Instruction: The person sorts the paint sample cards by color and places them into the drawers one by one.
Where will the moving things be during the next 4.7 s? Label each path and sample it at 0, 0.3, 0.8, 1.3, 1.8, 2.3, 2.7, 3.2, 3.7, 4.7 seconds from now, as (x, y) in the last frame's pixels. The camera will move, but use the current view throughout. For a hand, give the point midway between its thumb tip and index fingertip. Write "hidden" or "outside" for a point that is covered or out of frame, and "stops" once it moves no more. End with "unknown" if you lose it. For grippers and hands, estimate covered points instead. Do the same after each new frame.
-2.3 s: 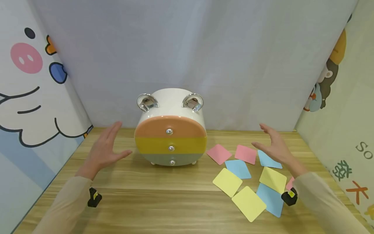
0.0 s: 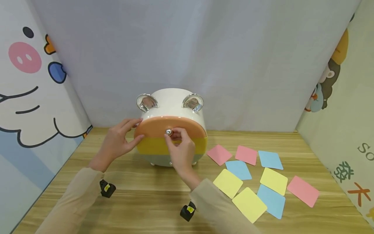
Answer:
orange drawer: (169, 127) (170, 127) (170, 127) (169, 129) (170, 134) (169, 140) (169, 145) stops
left hand: (143, 127) (145, 123) (147, 120) (146, 121) stops
right hand: (167, 132) (168, 131) (167, 131) (168, 133) (168, 139) (167, 147) (167, 154) (166, 156) (168, 155) (228, 175)

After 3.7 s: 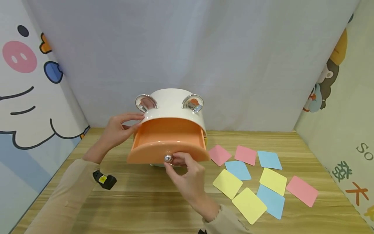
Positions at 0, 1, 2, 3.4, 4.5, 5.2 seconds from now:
yellow paint sample card: (228, 184) (228, 184) (231, 175) (185, 126) (163, 129) (165, 140)
right hand: (168, 157) (227, 176) (231, 174) (189, 127) (170, 128) (185, 126)

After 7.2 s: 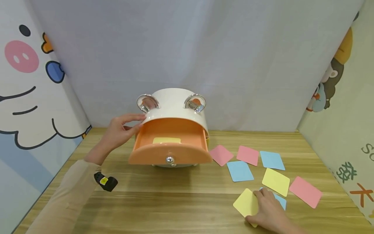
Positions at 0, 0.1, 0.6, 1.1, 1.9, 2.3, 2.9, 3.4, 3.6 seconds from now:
yellow paint sample card: (249, 206) (248, 206) (249, 206) (252, 175) (209, 127) (192, 132) (190, 137) (187, 141) (187, 141)
right hand: (244, 201) (243, 199) (249, 191) (251, 161) (212, 115) (195, 121) (191, 129) (192, 125) (199, 121)

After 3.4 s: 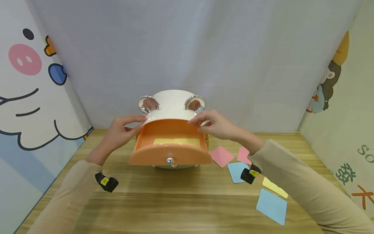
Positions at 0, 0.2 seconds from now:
right hand: (192, 126) (199, 122)

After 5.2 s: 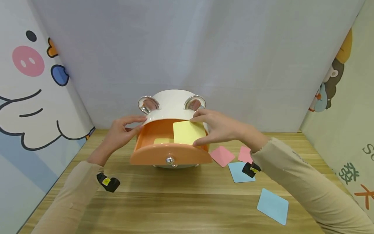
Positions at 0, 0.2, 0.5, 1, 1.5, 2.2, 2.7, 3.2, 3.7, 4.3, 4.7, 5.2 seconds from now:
orange drawer: (170, 150) (170, 150) (170, 150) (170, 150) (170, 150) (171, 150) (169, 148) (171, 138) (172, 132) stops
right hand: (189, 132) (189, 131) (190, 130) (198, 130) (186, 153) (171, 160) (168, 156) (170, 143) (171, 137) (172, 134) (172, 134) (176, 145)

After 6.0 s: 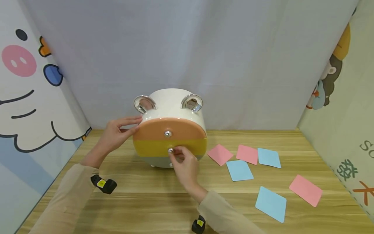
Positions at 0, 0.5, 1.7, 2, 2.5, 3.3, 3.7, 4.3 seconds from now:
yellow drawer: (169, 148) (169, 149) (169, 154) (170, 159) (168, 168) (168, 172) stops
right hand: (170, 148) (169, 149) (168, 158) (168, 165) (166, 177) (166, 183) (166, 183) (187, 176)

